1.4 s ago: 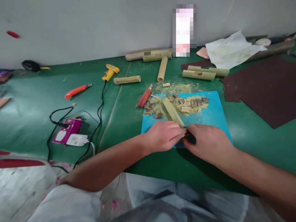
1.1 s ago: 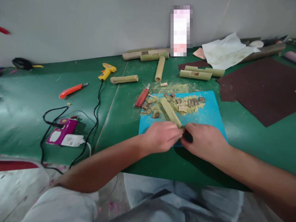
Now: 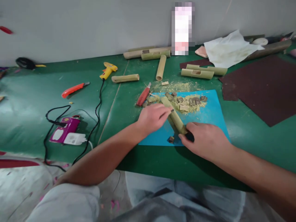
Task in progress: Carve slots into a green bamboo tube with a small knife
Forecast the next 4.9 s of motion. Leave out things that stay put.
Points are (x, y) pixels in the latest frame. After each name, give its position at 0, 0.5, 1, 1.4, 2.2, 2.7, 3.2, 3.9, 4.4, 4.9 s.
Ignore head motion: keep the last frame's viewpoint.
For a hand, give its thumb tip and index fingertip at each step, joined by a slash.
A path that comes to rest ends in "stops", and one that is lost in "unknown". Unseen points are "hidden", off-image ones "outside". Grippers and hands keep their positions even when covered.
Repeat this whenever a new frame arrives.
small scraping blade: (172, 111) (181, 130) (168, 106) (175, 114) (172, 117) (182, 131) (175, 115) (181, 121) (175, 113) (177, 114)
left hand: (173, 118)/(175, 117) (176, 126)/(179, 125) (170, 112)/(172, 112) (175, 119)/(176, 118) (174, 123)/(176, 120) (176, 128)/(179, 126) (174, 118)/(176, 115) (178, 123)/(181, 120) (173, 115)/(175, 114) (175, 117)/(179, 115)

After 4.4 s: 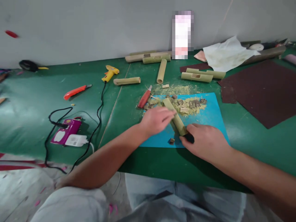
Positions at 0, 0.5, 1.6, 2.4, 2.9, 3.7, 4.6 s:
small scraping blade: (175, 113) (177, 115) (180, 123) (170, 107) (182, 130) (179, 122) (172, 109)
left hand: (173, 116)/(175, 114) (175, 118)/(179, 116) (177, 123)/(179, 122) (172, 115)/(174, 114) (176, 123)/(180, 121) (175, 122)/(179, 120) (169, 110)/(173, 108)

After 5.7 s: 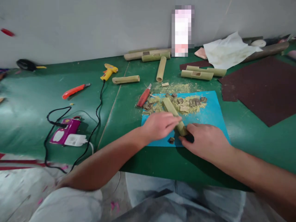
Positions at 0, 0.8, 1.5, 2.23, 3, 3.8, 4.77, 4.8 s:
small scraping blade: (180, 120) (169, 104) (166, 100) (172, 107) (166, 100) (170, 104) (174, 113) (179, 121)
left hand: (174, 117)/(178, 115) (167, 107)/(171, 105) (166, 104)/(171, 102) (168, 105)/(172, 104) (163, 104)/(167, 101) (171, 109)/(173, 109) (173, 115)/(176, 115) (175, 118)/(177, 117)

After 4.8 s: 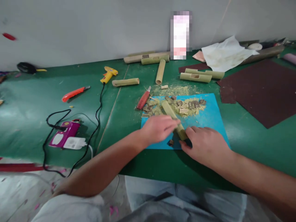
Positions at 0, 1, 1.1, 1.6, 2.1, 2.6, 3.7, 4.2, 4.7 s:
small scraping blade: (179, 123) (180, 128) (175, 116) (173, 113) (173, 111) (176, 117) (169, 107) (182, 129) (164, 102)
left hand: (174, 120)/(177, 119) (174, 123)/(178, 121) (173, 118)/(177, 117) (170, 112)/(172, 109) (171, 114)/(174, 111) (171, 115)/(174, 113) (171, 113)/(174, 114) (176, 124)/(179, 122) (167, 109)/(170, 108)

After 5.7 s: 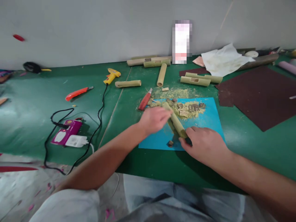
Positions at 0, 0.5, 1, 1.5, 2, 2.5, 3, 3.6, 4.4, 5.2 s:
small scraping blade: (171, 113) (177, 119) (179, 125) (168, 106) (176, 120) (169, 111) (177, 122) (176, 125) (171, 115) (174, 123)
left hand: (172, 117)/(174, 118) (173, 120)/(176, 119) (173, 121)/(176, 119) (170, 113)/(173, 115) (172, 119)/(175, 118) (169, 114)/(172, 112) (172, 119)/(176, 118) (171, 120)/(175, 119) (170, 116)/(173, 116) (171, 123)/(175, 120)

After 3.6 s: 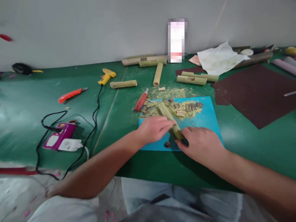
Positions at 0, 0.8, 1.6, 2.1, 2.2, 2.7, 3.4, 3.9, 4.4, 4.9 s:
small scraping blade: (174, 125) (169, 114) (172, 122) (162, 107) (166, 111) (176, 126) (163, 108) (168, 114) (164, 111) (169, 116)
left hand: (169, 120)/(173, 119) (167, 115)/(171, 115) (169, 122)/(173, 119) (162, 111)/(165, 109) (163, 113)/(167, 110) (169, 123)/(174, 120) (163, 114)/(167, 112) (164, 114)/(168, 111) (164, 114)/(168, 113) (166, 117)/(169, 117)

